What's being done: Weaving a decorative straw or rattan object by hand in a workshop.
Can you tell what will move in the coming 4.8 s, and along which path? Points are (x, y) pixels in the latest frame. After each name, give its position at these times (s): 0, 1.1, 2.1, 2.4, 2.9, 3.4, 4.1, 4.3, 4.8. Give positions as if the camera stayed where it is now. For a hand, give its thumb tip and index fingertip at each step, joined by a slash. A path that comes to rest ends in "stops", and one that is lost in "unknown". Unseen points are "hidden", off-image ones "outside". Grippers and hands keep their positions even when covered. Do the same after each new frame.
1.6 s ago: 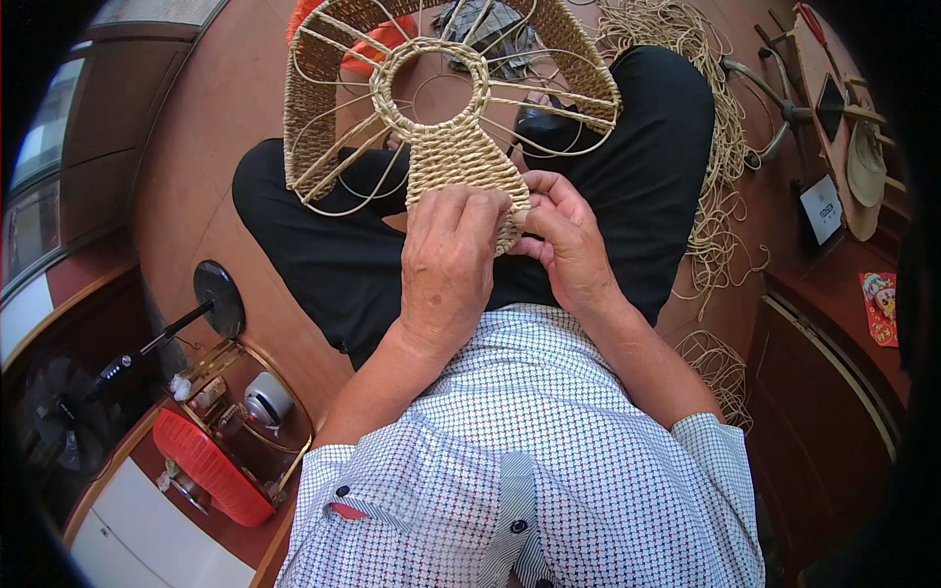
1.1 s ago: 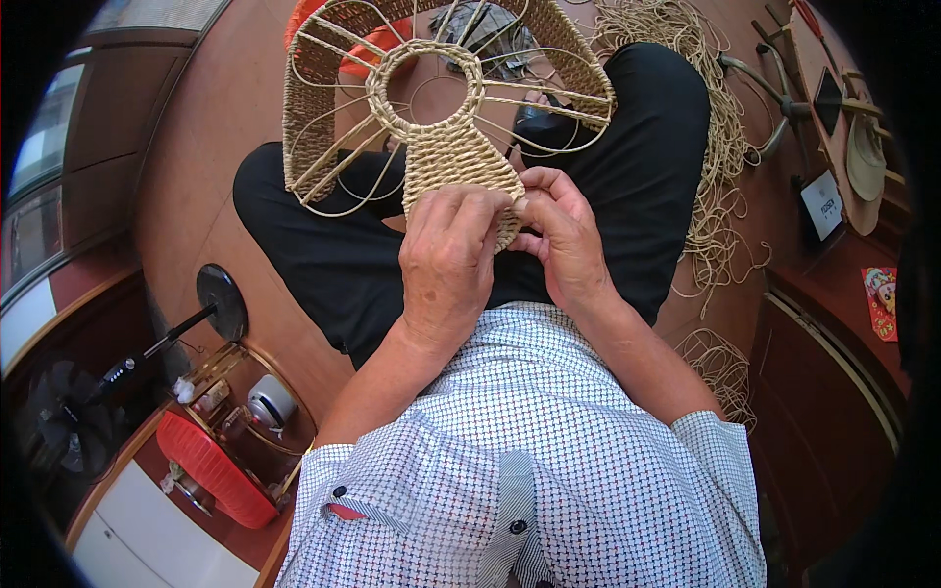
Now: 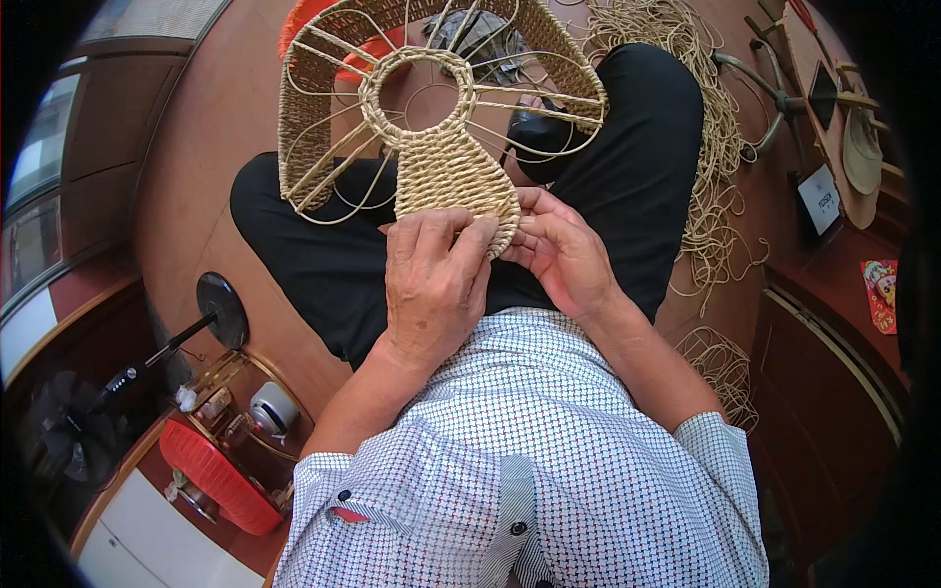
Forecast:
short straw cord end: hidden hidden (595, 158) (595, 149) (598, 153) (581, 149) (578, 141) stops
left hand: (478, 250)/(494, 220) (377, 213)/(391, 183) (422, 221)/(448, 237) (431, 222)/(453, 246) (421, 223)/(445, 245) (396, 229)/(425, 241) (438, 216)/(453, 211) (441, 215)/(456, 208) (444, 212)/(461, 209)
right hand: (528, 213)/(505, 198) (549, 201)/(535, 198) (585, 162)/(557, 189) (591, 149)/(588, 196) (597, 147)/(573, 174) (524, 195)/(519, 209) (510, 207)/(509, 211) stops

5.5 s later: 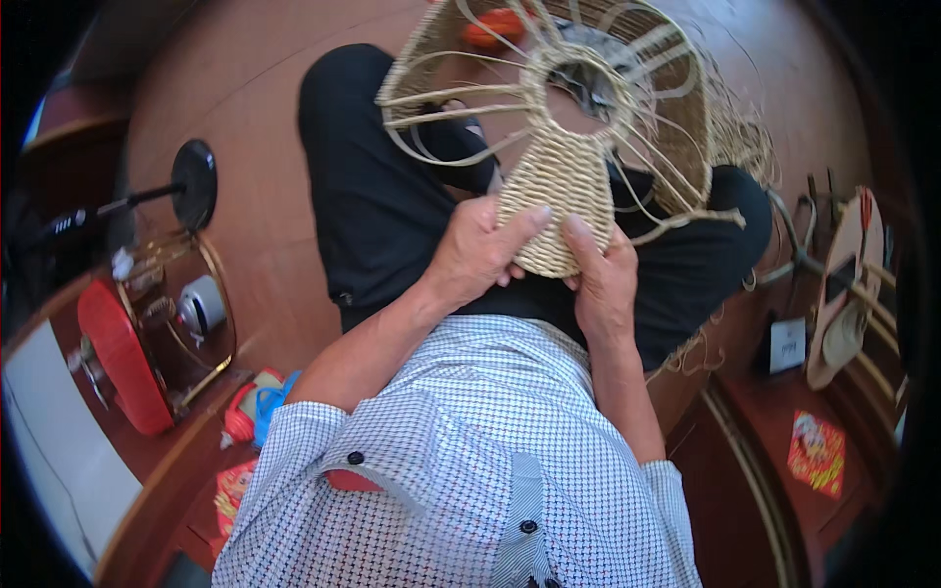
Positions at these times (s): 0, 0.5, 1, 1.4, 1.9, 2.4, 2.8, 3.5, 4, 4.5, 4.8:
woven straw basket on wire frame: (566, 112) (581, 102) (582, 100) (575, 101) (566, 104) stops
orange-handled scissors: hidden hidden (444, 219) (451, 229) (467, 250) (508, 306) (555, 307) (566, 307) (233, 181) (318, 209) hidden
short straw cord end: (679, 219) (691, 254) (712, 250) (704, 249) (688, 262) (690, 267) (691, 271) (705, 273) (741, 316) hidden hidden
left hand: (538, 203)/(544, 223) (297, 187)/(310, 188) (423, 246)/(426, 246) (430, 234)/(426, 231) (316, 196)/(319, 199) (514, 360)/(516, 361) (570, 362)/(554, 374) (594, 354)/(576, 367) (281, 164)/(296, 161) (333, 202)/(343, 211) (373, 210)/(379, 217)
right hand: (575, 217)/(561, 212) (644, 235)/(623, 248) (666, 232)/(654, 260) (656, 242)/(645, 264) (658, 252)/(637, 264) (660, 246)/(637, 258) (661, 246)/(635, 258) (672, 249)/(646, 259) (684, 254)/(688, 234) (661, 13)/outside (683, 166)/(686, 145)

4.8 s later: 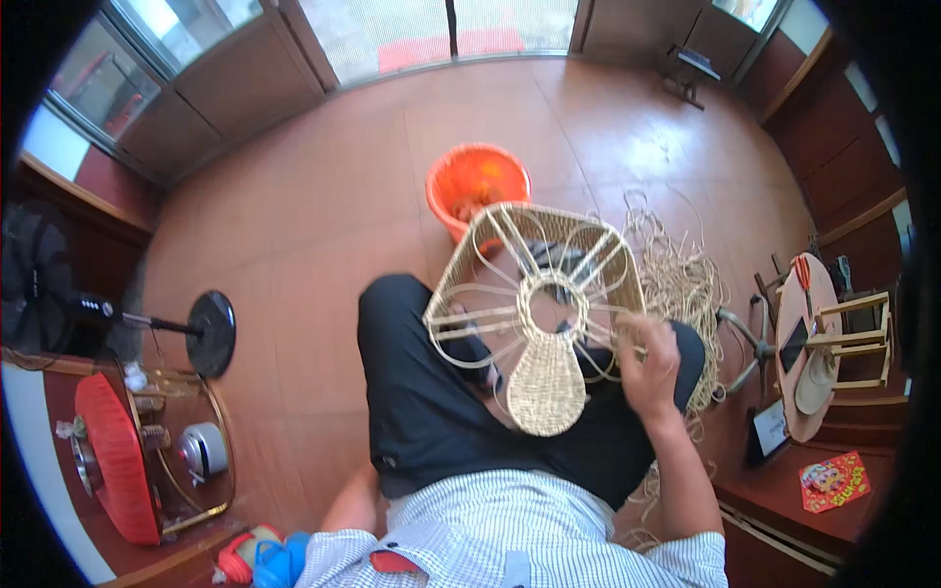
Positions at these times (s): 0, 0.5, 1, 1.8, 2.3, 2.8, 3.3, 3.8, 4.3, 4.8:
woven straw basket on wire frame: (544, 306) (544, 314) (540, 312) (541, 317) (542, 331) stops
long straw cord: hidden hidden hidden hidden hidden hidden hidden (625, 422) (689, 419) (598, 419)
left hand: (386, 396)/(390, 403) (324, 343)/(334, 340) (477, 373)/(475, 365) (480, 264)/(466, 276) (487, 249)/(474, 266) (406, 213)/(412, 211) (378, 213)/(385, 210) (385, 221)/(391, 218) (662, 472)/(671, 441) (386, 369)/(376, 377)
right hand: (628, 336)/(628, 320) (598, 389)/(602, 376) (600, 342)/(612, 335) (632, 317)/(631, 301) (618, 290)/(616, 282) (717, 328)/(711, 323) (624, 425)/(628, 415) (637, 407)/(638, 405) (706, 421)/(705, 397) (757, 399)/(751, 391)

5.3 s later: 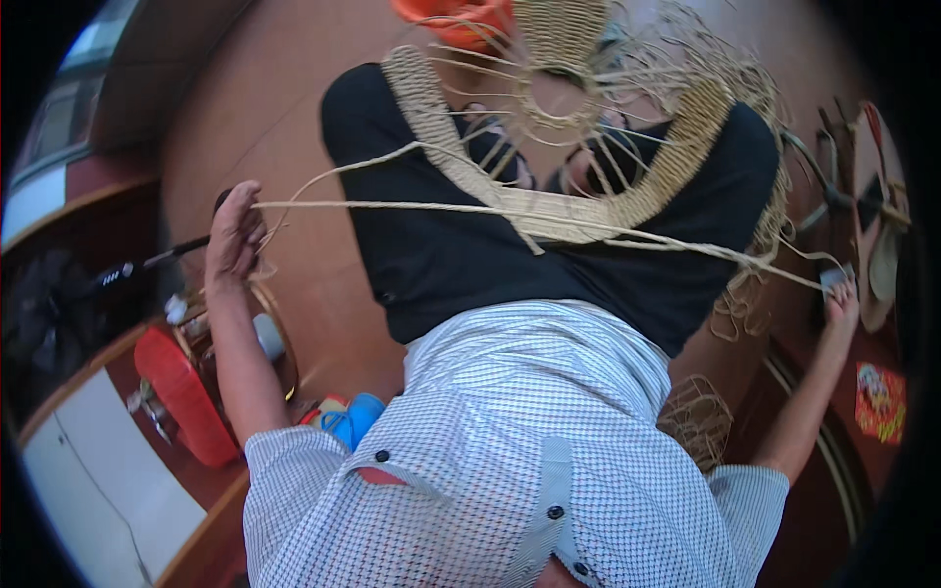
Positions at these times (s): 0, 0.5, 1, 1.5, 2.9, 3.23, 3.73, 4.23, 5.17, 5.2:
woven straw basket on wire frame: (553, 118) (553, 118) (553, 118) (553, 118) (553, 118) (553, 118) (553, 118) (567, 104) stops
long straw cord: (529, 218) (454, 232) (420, 319) (566, 304) (474, 199) (486, 246) (390, 251) (413, 233) (413, 207) (410, 205)
left hand: (245, 187)/(256, 188) (213, 227)/(220, 234) (157, 272)/(167, 282) (250, 163)/(259, 148) (220, 245)/(220, 251) (375, 168)/(394, 145) (544, 123)/(545, 121) (578, 91)/(575, 86) (596, 95)/(603, 78) (598, 93)/(604, 78)
right hand: (848, 276)/(848, 267) (839, 243)/(836, 235) (844, 227)/(840, 220) (853, 224)/(845, 203) (699, 167)/(668, 159) (563, 184)/(526, 189) (602, 153)/(601, 131) (598, 100)/(590, 84) (591, 104)/(589, 98) (591, 105)/(591, 99)

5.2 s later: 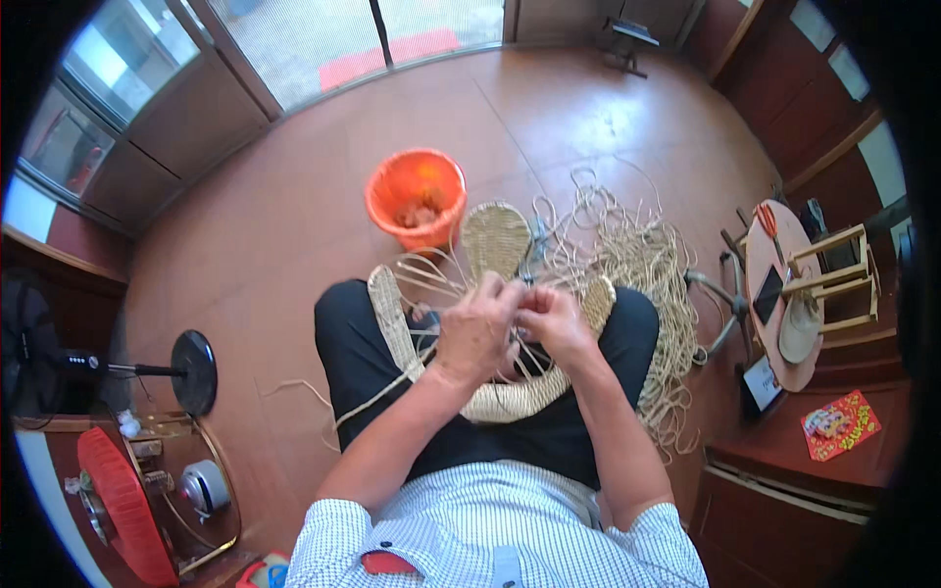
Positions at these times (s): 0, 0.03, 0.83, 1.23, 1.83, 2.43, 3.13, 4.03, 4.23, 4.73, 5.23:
long straw cord: (375, 397) (373, 395) (376, 395) (376, 399) (375, 326) (384, 328) (387, 325) (384, 303) (388, 302) (397, 310) (382, 377)
left hand: (512, 310)/(517, 297) (513, 309)/(518, 297) (499, 298)/(494, 293) (489, 326)/(482, 322) (500, 280)/(498, 270) (494, 333)/(477, 290) (503, 337)/(497, 306) (489, 333)/(483, 332) (491, 339)/(484, 339) (481, 354)/(486, 371) (292, 450)/(281, 461)
right hand: (509, 314)/(508, 308) (509, 314)/(509, 309) (513, 296)/(513, 281) (510, 297)/(515, 284) (503, 291)/(509, 282) (508, 307)/(501, 296) (502, 310)/(501, 314) (508, 304)/(510, 313) (507, 302)/(514, 313) (509, 317)/(514, 298) (503, 299)/(508, 292)

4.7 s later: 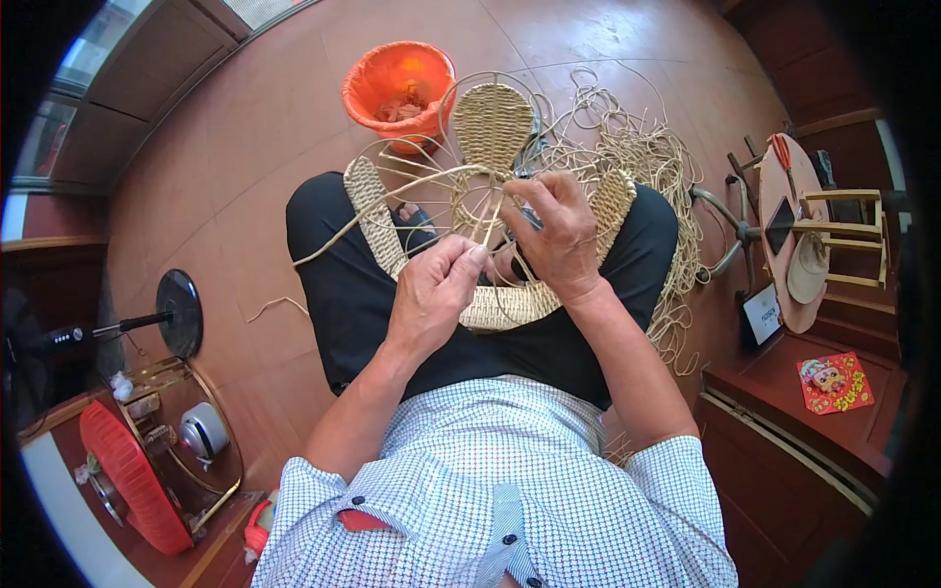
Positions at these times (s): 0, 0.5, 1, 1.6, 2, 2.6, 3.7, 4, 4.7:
long straw cord: (379, 203) (365, 283) (328, 285) (413, 246) (410, 251) (293, 280) (389, 116) (371, 125) (287, 355)
left hand: (479, 250)/(484, 270) (276, 379)/(267, 392) (175, 429)/(169, 422) (375, 284)/(375, 273) (369, 279)/(360, 250) (135, 418)/(136, 419) (471, 113)/(467, 112) (497, 228)/(486, 189) (503, 199)/(501, 164)
right hand: (511, 208)/(516, 186) (503, 188)/(509, 179) (499, 183)/(507, 174) (502, 181)/(513, 176) (499, 180)/(510, 175) (500, 179)/(510, 170) (506, 191)/(505, 176) stops

